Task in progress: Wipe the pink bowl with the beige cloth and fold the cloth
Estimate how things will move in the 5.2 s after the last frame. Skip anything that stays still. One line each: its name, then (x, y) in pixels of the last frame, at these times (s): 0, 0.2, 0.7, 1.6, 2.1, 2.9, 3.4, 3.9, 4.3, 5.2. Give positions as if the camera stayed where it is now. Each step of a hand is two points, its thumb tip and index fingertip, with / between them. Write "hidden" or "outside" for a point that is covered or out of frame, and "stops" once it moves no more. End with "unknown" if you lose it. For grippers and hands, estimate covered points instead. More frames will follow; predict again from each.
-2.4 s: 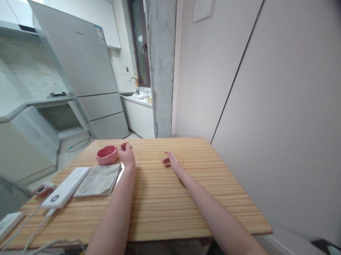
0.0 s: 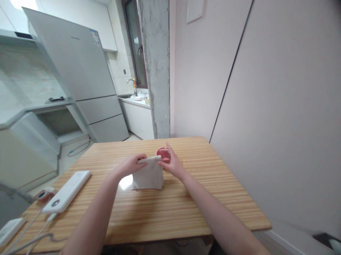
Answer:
pink bowl: (164, 154) (164, 154) (165, 153) (165, 153) (157, 151) (156, 151) (158, 150) (155, 151) (155, 152) (159, 150)
beige cloth: (148, 173) (160, 166) (164, 154) (167, 160) (162, 159) (160, 160) (160, 159) (159, 161) (159, 162) (162, 159)
left hand: (146, 163)/(145, 163) (154, 146)/(152, 144) (161, 157)/(160, 155) (163, 155)/(161, 150) (159, 154)/(155, 150) (157, 152)/(153, 146) (158, 151)/(154, 148) (158, 152)/(153, 146) (156, 152)/(151, 145) (159, 153)/(154, 149)
right hand: (159, 161)/(164, 145) (163, 156)/(162, 153) (161, 166)/(159, 153) (164, 165)/(164, 165) (162, 165)/(157, 164) (161, 166)/(156, 165) (161, 163)/(157, 161) (160, 164)/(156, 162) (162, 167)/(158, 168) (162, 162)/(159, 162)

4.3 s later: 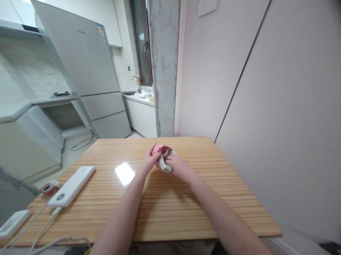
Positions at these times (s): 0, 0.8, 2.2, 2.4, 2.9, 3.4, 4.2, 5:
right hand: (167, 165)/(163, 166) (167, 160)/(164, 160) (167, 161)/(163, 158) (166, 164)/(160, 160) (166, 162)/(161, 159) (166, 162)/(163, 160) (167, 160)/(165, 158) (166, 163)/(162, 161)

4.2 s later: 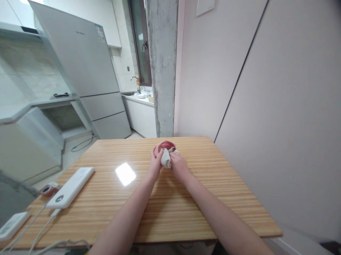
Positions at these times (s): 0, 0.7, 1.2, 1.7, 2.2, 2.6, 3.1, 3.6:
pink bowl: (165, 148) (163, 149) (162, 150) (160, 149) (161, 150) (163, 149) (162, 148) (164, 158)
beige cloth: (167, 158) (165, 162) (164, 160) (162, 161) (165, 162) (164, 160) (166, 156) (169, 150)
right hand: (166, 160)/(164, 158) (165, 164)/(161, 161) (164, 165)/(162, 162) (165, 165)/(161, 163) (166, 163)/(161, 161) (164, 162)/(160, 161) (166, 161)/(163, 154) (175, 155)/(167, 149)

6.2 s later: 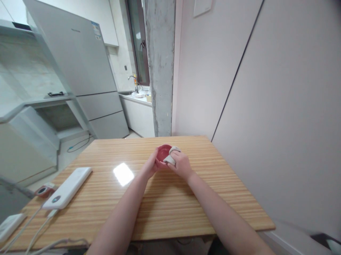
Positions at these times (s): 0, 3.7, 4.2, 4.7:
pink bowl: hidden (159, 151) (165, 158) (162, 152)
beige cloth: (172, 157) (163, 158) (175, 148) (173, 152)
right hand: (165, 161)/(167, 160) (160, 167)/(157, 160) (177, 147)/(172, 143) (173, 152)/(172, 145)

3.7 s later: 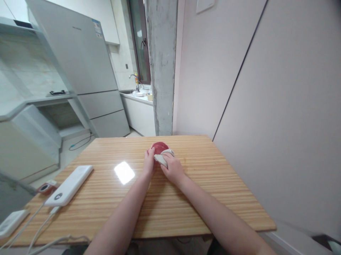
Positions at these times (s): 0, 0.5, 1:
pink bowl: (159, 150) (166, 158) (163, 151)
beige cloth: (164, 157) (175, 147) (174, 151)
left hand: (154, 148)/(154, 149) (160, 148)/(165, 148) (156, 146)/(158, 142)
right hand: (161, 166)/(157, 159) (178, 146)/(173, 142) (174, 151)/(172, 144)

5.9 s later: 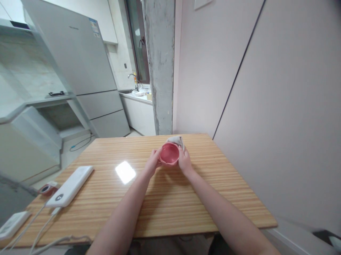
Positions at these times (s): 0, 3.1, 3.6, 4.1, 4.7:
pink bowl: (169, 154) (159, 149) (196, 138) (207, 143) (207, 145)
beige cloth: (176, 142) (168, 168) (172, 166) (170, 164) (164, 159)
left hand: (163, 147)/(164, 149) (151, 146)/(153, 144) (173, 161)/(170, 156) (173, 177)/(175, 170) (148, 147)/(149, 147)
right hand: (179, 146)/(174, 144) (169, 152)/(171, 143) (190, 144)/(195, 143) (200, 146)/(207, 144) (182, 168)/(183, 166)

